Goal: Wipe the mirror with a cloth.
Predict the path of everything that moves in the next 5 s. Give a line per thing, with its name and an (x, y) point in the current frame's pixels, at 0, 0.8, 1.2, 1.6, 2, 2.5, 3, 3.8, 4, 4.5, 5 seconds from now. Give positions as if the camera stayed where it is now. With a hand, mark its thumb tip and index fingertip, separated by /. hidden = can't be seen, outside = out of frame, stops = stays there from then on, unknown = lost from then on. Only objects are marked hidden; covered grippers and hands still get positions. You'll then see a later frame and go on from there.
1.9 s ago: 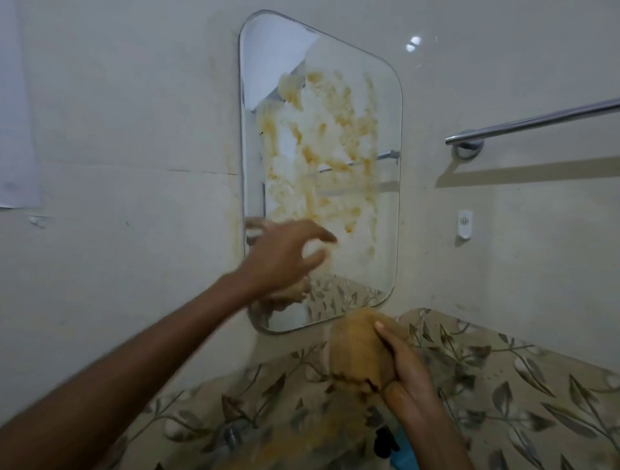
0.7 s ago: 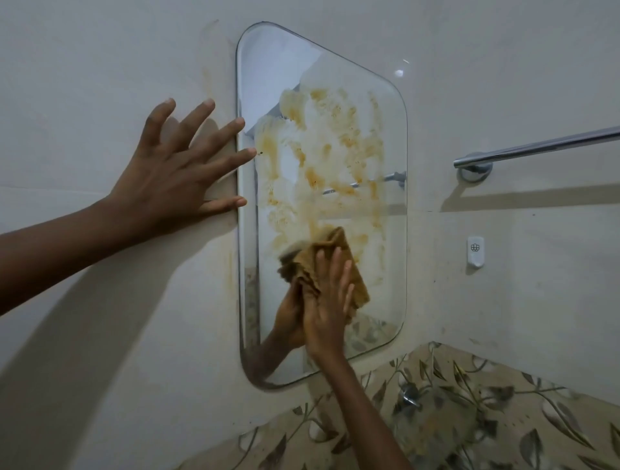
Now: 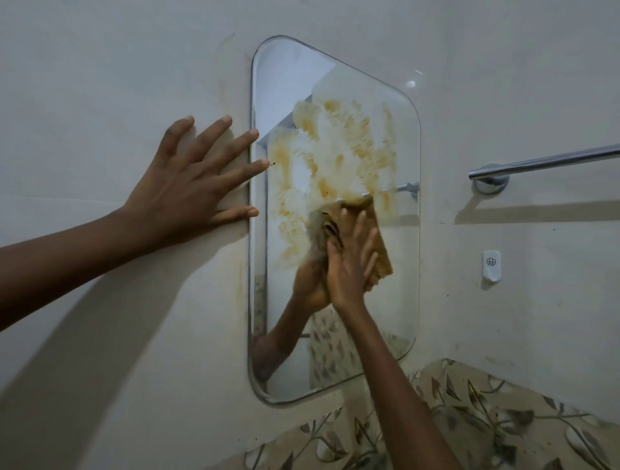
brown cloth: (356, 240) (379, 285) (398, 205) (324, 175) (285, 259) (386, 239) (378, 117) (283, 175) (279, 237) (291, 342) (407, 298)
left hand: (253, 204)/(260, 150) (249, 192)/(259, 147) (248, 193)/(258, 150) (227, 176)/(253, 131) (224, 179)/(250, 145) (227, 176)/(247, 146) (225, 176)/(249, 145) (201, 153)/(232, 114) (186, 163)/(232, 128) (202, 160)/(240, 143) (209, 166)/(245, 145)
right hand: (330, 235)/(347, 204) (377, 283)/(406, 266) (401, 191)/(420, 185) (305, 154)/(326, 122) (257, 260)/(262, 217) (391, 231)/(401, 225) (385, 89)/(396, 84) (241, 162)/(256, 120) (243, 232)/(259, 189) (270, 335)/(280, 309) (416, 290)/(416, 297)

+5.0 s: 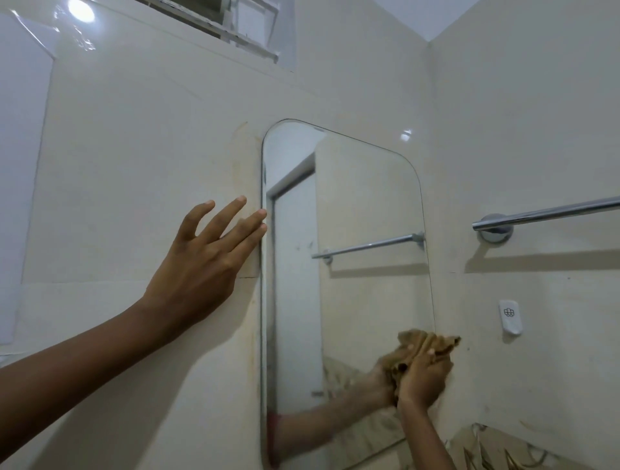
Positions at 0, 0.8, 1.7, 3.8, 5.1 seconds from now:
brown cloth: (424, 355) (345, 173) (373, 269) (303, 376) outside
left hand: (222, 238)/(255, 215) (226, 236)/(251, 216) (227, 238)/(250, 225) (223, 240)/(249, 224) (225, 246)/(250, 230)
right hand: (433, 346)/(433, 353) (347, 152)/(347, 152) (379, 273)/(380, 242) (304, 374)/(309, 326) outside/(367, 459)

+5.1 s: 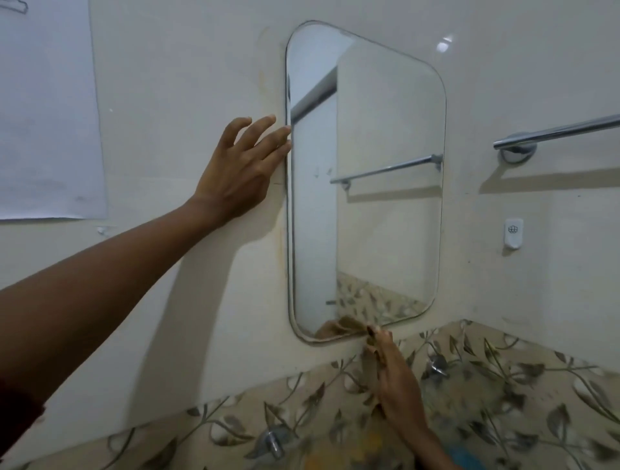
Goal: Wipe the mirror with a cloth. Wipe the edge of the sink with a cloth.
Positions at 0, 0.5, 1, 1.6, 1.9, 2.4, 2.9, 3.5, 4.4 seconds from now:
brown cloth: (374, 366) (384, 420) outside outside outside outside (335, 457) (374, 438) (427, 400)
left hand: (258, 152)/(277, 139) (262, 362)/(289, 353) outside/(186, 446) outside/(176, 469) outside/(163, 460) outside/(196, 447) (244, 464)/(259, 438) outside/(277, 462) outside/(277, 466)
right hand: (376, 353)/(369, 328) (386, 384)/(368, 383) (230, 455)/(217, 452) (254, 448)/(246, 445) outside outside/(231, 461) (312, 464)/(290, 430) (358, 434)/(340, 408) (418, 394)/(399, 376)

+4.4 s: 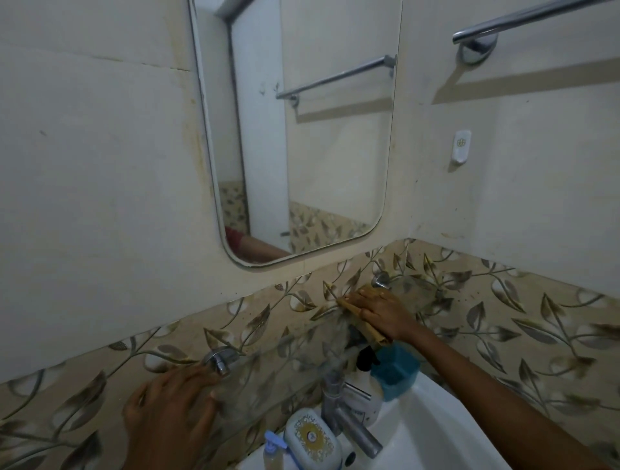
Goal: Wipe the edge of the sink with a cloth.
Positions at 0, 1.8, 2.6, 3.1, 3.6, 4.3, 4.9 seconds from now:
brown cloth: (368, 312) (409, 297) (326, 338) (244, 387) (144, 439) outside (417, 468)
left hand: (212, 394)/(219, 385) (208, 382)/(223, 358) (195, 383)/(212, 369) (124, 436)/(135, 423) outside/(91, 462) outside outside/(397, 453)
right hand: (359, 307)/(345, 294) (381, 294)/(385, 283) (295, 342)/(294, 322) (191, 412)/(196, 374) outside/(74, 436) (164, 426)/(154, 430) (412, 435)/(408, 426)

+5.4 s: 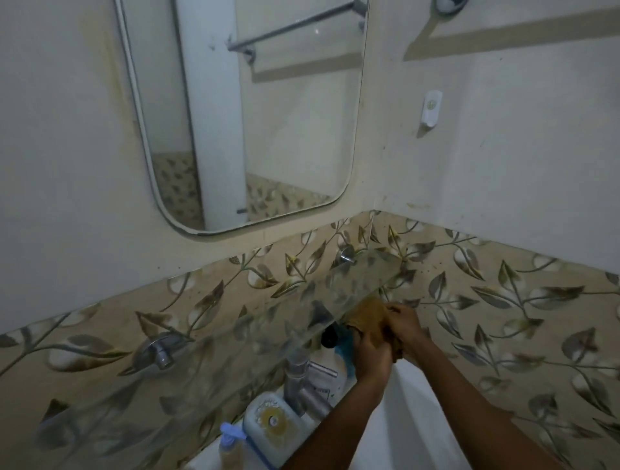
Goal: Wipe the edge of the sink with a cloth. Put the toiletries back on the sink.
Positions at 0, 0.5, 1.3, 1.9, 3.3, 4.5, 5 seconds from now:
brown cloth: (373, 323) (355, 338) (351, 354) stops
beige bottle: outside outside outside outside (69, 391) (47, 412) (47, 412)
small clear bottle with blue pump: (231, 449) (231, 449) (231, 449) (234, 446) (182, 331) (172, 344) (172, 344)
white and blue soap box: (274, 427) (274, 427) (274, 427) (274, 427) (274, 427) (264, 437) (336, 410)
right hand: (387, 317)/(376, 314) (381, 347)/(376, 331) outside/(248, 440) outside/(242, 433) (166, 365)/(193, 346) (259, 465)/(289, 406) (341, 440)/(368, 362)

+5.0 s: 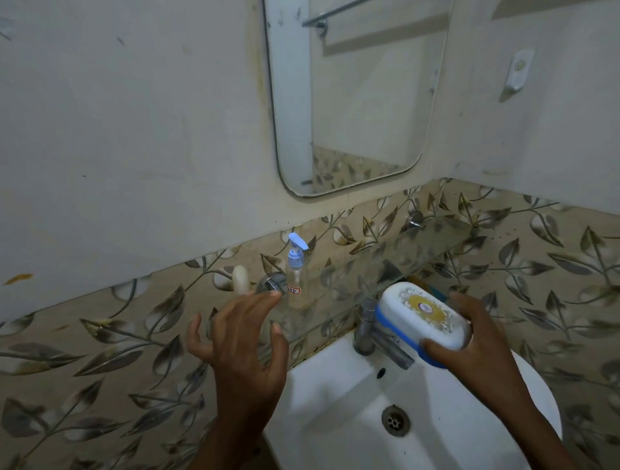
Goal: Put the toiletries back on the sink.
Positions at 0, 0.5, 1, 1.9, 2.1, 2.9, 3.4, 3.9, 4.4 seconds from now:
white and blue soap box: (422, 320) (349, 265) (355, 267) stops
white spray bottle with black trigger: (394, 314) (394, 314) (394, 314) (394, 314) (394, 314) (394, 313) (448, 322) (480, 216) (455, 197)
left hand: (276, 322)/(281, 293) (279, 334)/(291, 315) (316, 345)/(328, 334) (334, 344)/(347, 338) (332, 345)/(347, 337) (318, 326)/(334, 315) (346, 300)/(363, 289) (400, 240)/(416, 232) (406, 232)/(419, 225)
right hand: (419, 350)/(441, 300) (344, 281)/(369, 245) (419, 277)/(435, 258) (403, 274)/(413, 265) (429, 291)/(422, 291) (389, 291)/(398, 294) (450, 308)/(453, 301) (494, 189)/(496, 186) (453, 172)/(461, 168)

